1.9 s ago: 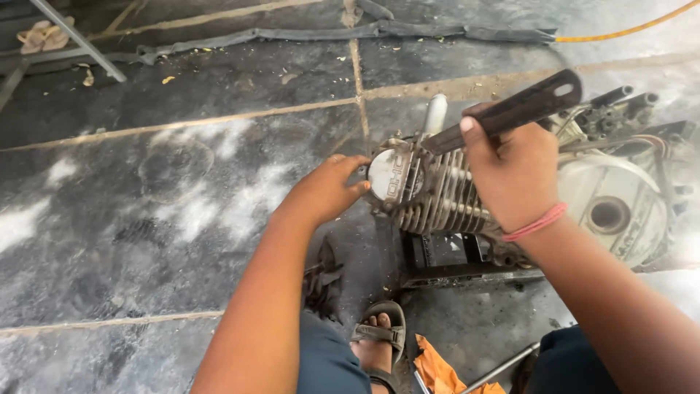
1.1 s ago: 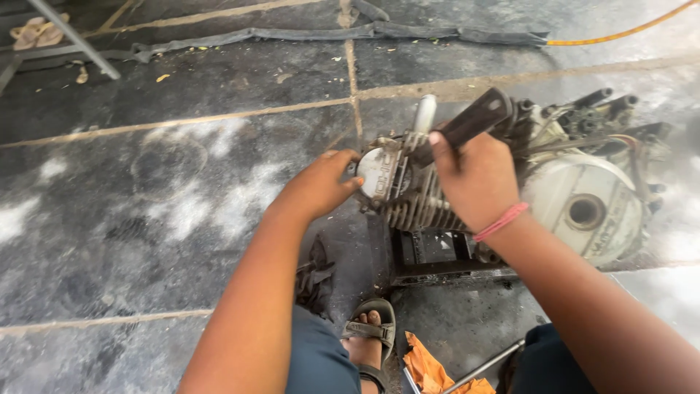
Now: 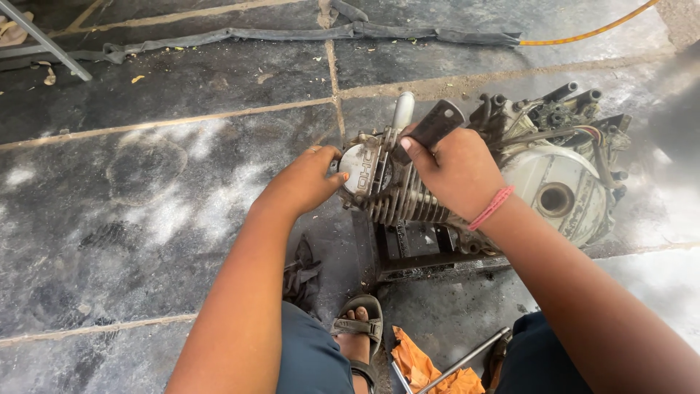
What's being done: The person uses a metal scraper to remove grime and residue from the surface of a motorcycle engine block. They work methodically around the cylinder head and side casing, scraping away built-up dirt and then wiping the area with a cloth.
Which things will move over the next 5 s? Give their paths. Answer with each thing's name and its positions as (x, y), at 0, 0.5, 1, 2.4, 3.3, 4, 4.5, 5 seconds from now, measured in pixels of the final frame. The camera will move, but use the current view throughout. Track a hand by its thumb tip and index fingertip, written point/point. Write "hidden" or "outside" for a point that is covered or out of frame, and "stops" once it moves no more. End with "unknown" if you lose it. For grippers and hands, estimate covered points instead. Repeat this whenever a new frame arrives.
dark flat-handled scraper brush: (424, 132) (393, 150) (432, 142) (455, 166) (452, 143) (467, 129) (455, 140) (448, 141)
right hand: (406, 143)/(406, 138) (386, 155)/(399, 154) (405, 154)/(406, 157) (428, 164)/(422, 156) (429, 148)/(423, 161) (445, 128)/(443, 139) (434, 139)/(434, 154) (429, 142)/(430, 157)

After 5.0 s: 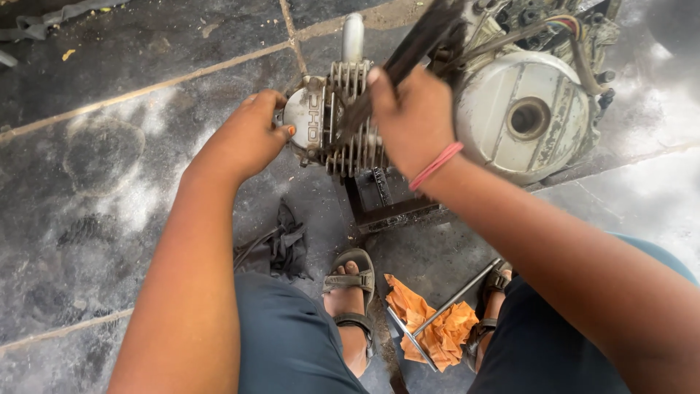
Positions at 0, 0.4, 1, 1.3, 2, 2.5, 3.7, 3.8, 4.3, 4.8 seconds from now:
dark flat-handled scraper brush: (398, 63) (392, 69) (387, 55) (367, 50) (365, 47) (362, 50) (371, 54) (378, 53) (381, 54) (371, 64)
left hand: (292, 128)/(282, 103) (289, 131)/(281, 104) (290, 138)/(283, 103) (291, 138)/(284, 103) (292, 141)/(283, 103) (290, 140)/(280, 102) (286, 143)/(278, 105) (281, 145)/(274, 112) (278, 147)/(269, 117) (286, 148)/(276, 113)
right hand: (375, 68)/(381, 87) (369, 82)/(376, 89) (376, 40)/(385, 40) (357, 45)/(358, 31) (353, 47)/(352, 38) (354, 48)/(360, 37) (365, 44)/(378, 44) (366, 57)/(366, 45) (378, 36)/(382, 40) (363, 63)/(366, 60)

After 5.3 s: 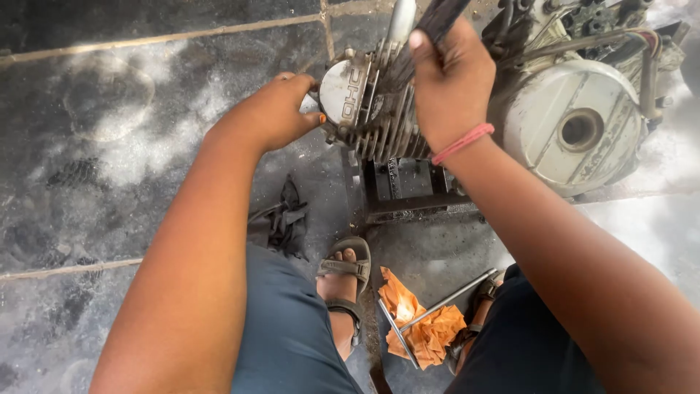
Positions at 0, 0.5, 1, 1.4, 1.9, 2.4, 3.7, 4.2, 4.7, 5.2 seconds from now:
dark flat-handled scraper brush: (423, 37) (410, 43) (421, 46) (423, 46) (408, 59) (424, 54) (382, 169) (383, 169) (380, 159) (385, 173)
left hand: (321, 120)/(311, 85) (316, 125)/(310, 84) (319, 123)/(314, 85) (321, 120)/(312, 85) (319, 124)/(311, 83) (318, 123)/(312, 83) (331, 114)/(326, 55) (335, 117)/(332, 56) (333, 123)/(331, 67) (335, 126)/(332, 74)
right hand: (416, 35)/(422, 13) (408, 32)/(411, 18) (420, 27)/(422, 23) (420, 39)/(430, 23) (405, 53)/(418, 66) (422, 39)/(429, 34) (395, 139)/(375, 112) (395, 144)/(370, 119) (394, 138)/(372, 108) (394, 149)/(373, 123)

